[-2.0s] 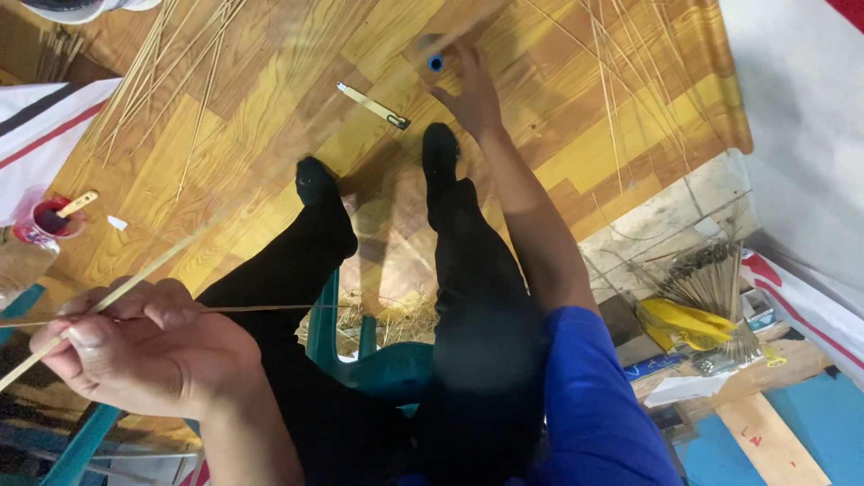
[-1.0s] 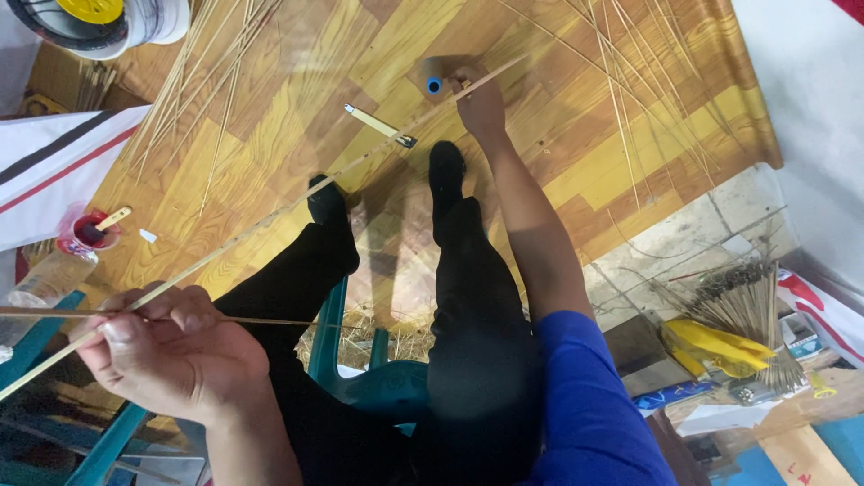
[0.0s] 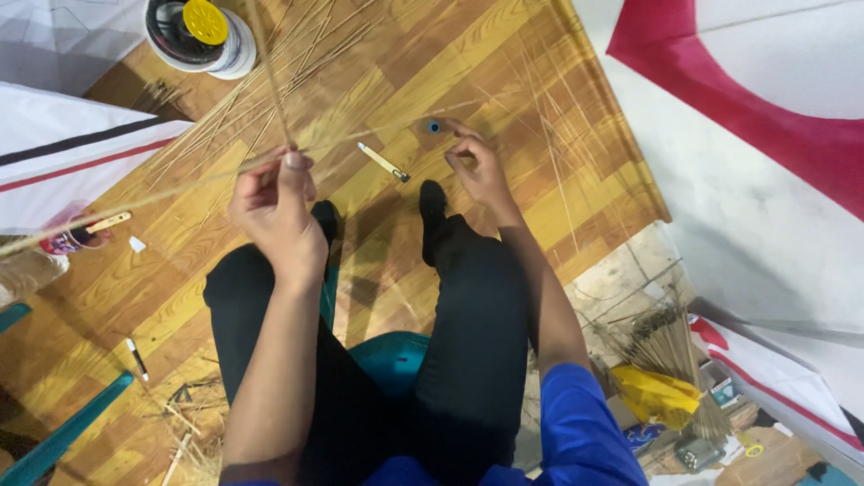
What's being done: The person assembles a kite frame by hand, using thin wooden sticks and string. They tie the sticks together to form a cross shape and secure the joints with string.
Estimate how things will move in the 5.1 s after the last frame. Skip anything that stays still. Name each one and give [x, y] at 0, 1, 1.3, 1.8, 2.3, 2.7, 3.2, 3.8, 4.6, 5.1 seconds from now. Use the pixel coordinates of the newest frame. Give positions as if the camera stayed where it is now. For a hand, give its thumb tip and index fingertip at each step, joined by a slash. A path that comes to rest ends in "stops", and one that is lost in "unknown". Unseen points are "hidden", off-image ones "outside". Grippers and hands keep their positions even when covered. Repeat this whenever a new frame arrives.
crossed thin wooden sticks: [292, 151] hidden outside outside outside outside outside outside outside outside
right hand: [442, 155]/[449, 155] [583, 390]/[577, 368] [535, 465]/[562, 431] outside outside outside outside outside outside outside

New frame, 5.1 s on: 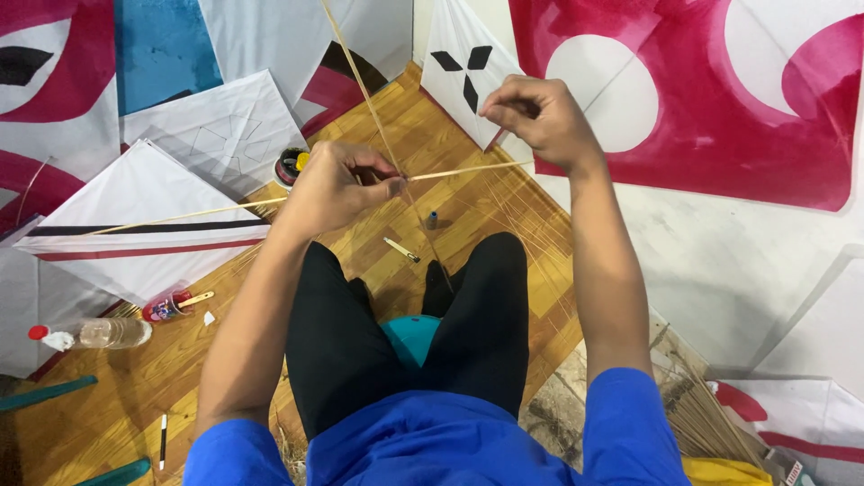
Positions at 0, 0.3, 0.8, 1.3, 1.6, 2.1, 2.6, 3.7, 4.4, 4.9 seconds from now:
crossed thin wooden sticks: [404, 180] [411, 179] [407, 154] [380, 167] [412, 215] [397, 175] [372, 195] [373, 209] [399, 231] [352, 195]
left hand: [403, 182]/[403, 186] [416, 189]/[415, 179] [412, 162]/[403, 154] [377, 174]/[373, 163] [409, 227]/[409, 214] [400, 182]/[394, 176] [365, 204]/[365, 196] [363, 216]/[363, 209] [398, 239]/[392, 231] [347, 202]/[344, 196]
right hand: [484, 112]/[480, 115] [445, 133]/[444, 130] [425, 215]/[418, 214] [486, 213]/[482, 211] [502, 133]/[503, 130] [416, 250]/[412, 252] [503, 202]/[498, 200] [489, 232]/[477, 227] [406, 258]/[411, 260] [479, 227]/[470, 224]

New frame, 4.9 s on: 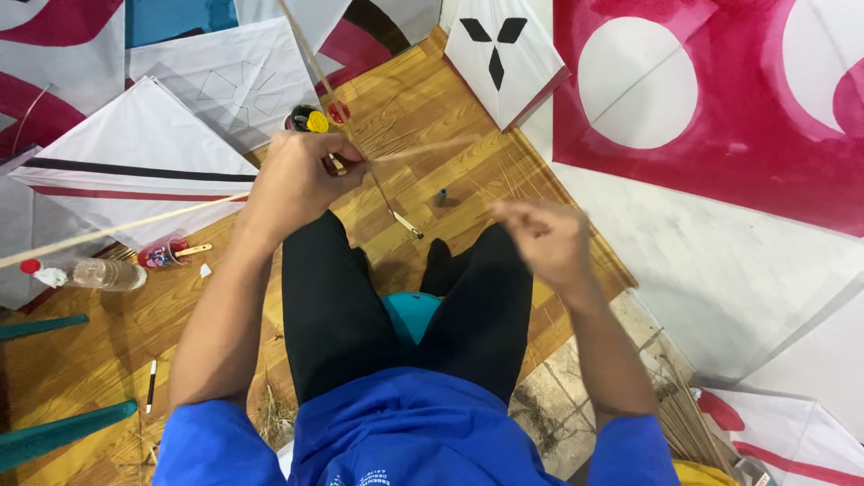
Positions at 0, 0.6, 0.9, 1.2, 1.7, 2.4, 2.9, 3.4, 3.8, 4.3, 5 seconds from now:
crossed thin wooden sticks: [370, 162] [431, 203] [397, 141] [402, 207] [421, 163] [411, 219] [425, 174] [385, 169] [420, 213] [396, 145] [435, 196]
left hand: [364, 169]/[362, 162] [433, 217]/[428, 204] [397, 155]/[393, 147] [397, 212]/[398, 204] [425, 170]/[418, 167] [406, 226]/[406, 219] [430, 188]/[426, 180] [379, 179]/[380, 171] [419, 221]/[419, 215] [399, 153]/[391, 148] [432, 202]/[431, 192]
right hand: [499, 212]/[490, 207] [438, 208]/[437, 202] [428, 268]/[421, 266] [530, 182]/[523, 184] [417, 203]/[416, 193] [521, 151]/[523, 147] [414, 223]/[411, 225] [507, 172]/[497, 172] [457, 152]/[455, 146] [414, 247]/[410, 250] [474, 153]/[472, 151]

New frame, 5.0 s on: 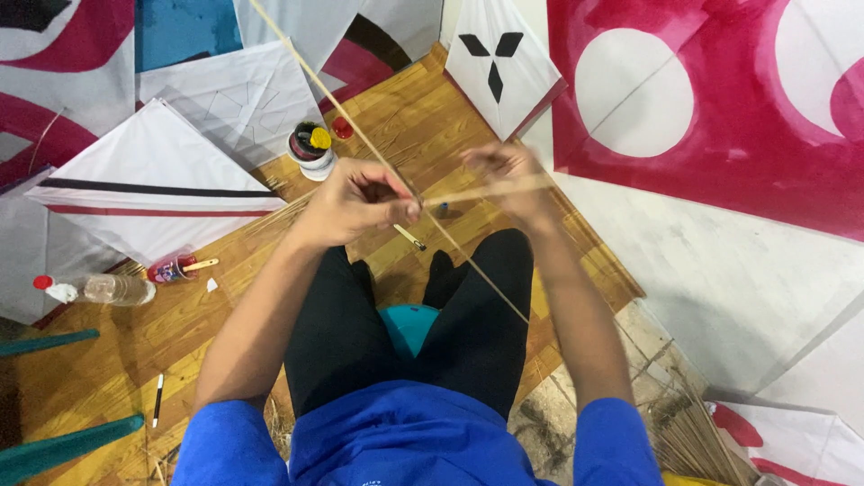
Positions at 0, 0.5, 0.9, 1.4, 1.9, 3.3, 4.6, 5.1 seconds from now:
crossed thin wooden sticks: [421, 204] [388, 140] [399, 137] [398, 138] [397, 133] [435, 227] [439, 202] [388, 139]
left hand: [419, 210]/[417, 201] [392, 146]/[384, 139] [398, 146]/[395, 142] [399, 144]/[392, 138] [395, 136]/[393, 123] [425, 227]/[435, 215] [428, 206]/[435, 193] [384, 145]/[380, 132]
right hand: [462, 162]/[459, 160] [409, 249]/[403, 245] [432, 196]/[465, 141] [480, 171]/[460, 165] [517, 182]/[500, 170] [446, 142]/[446, 139] [455, 141]/[458, 131] [437, 251]/[438, 245]

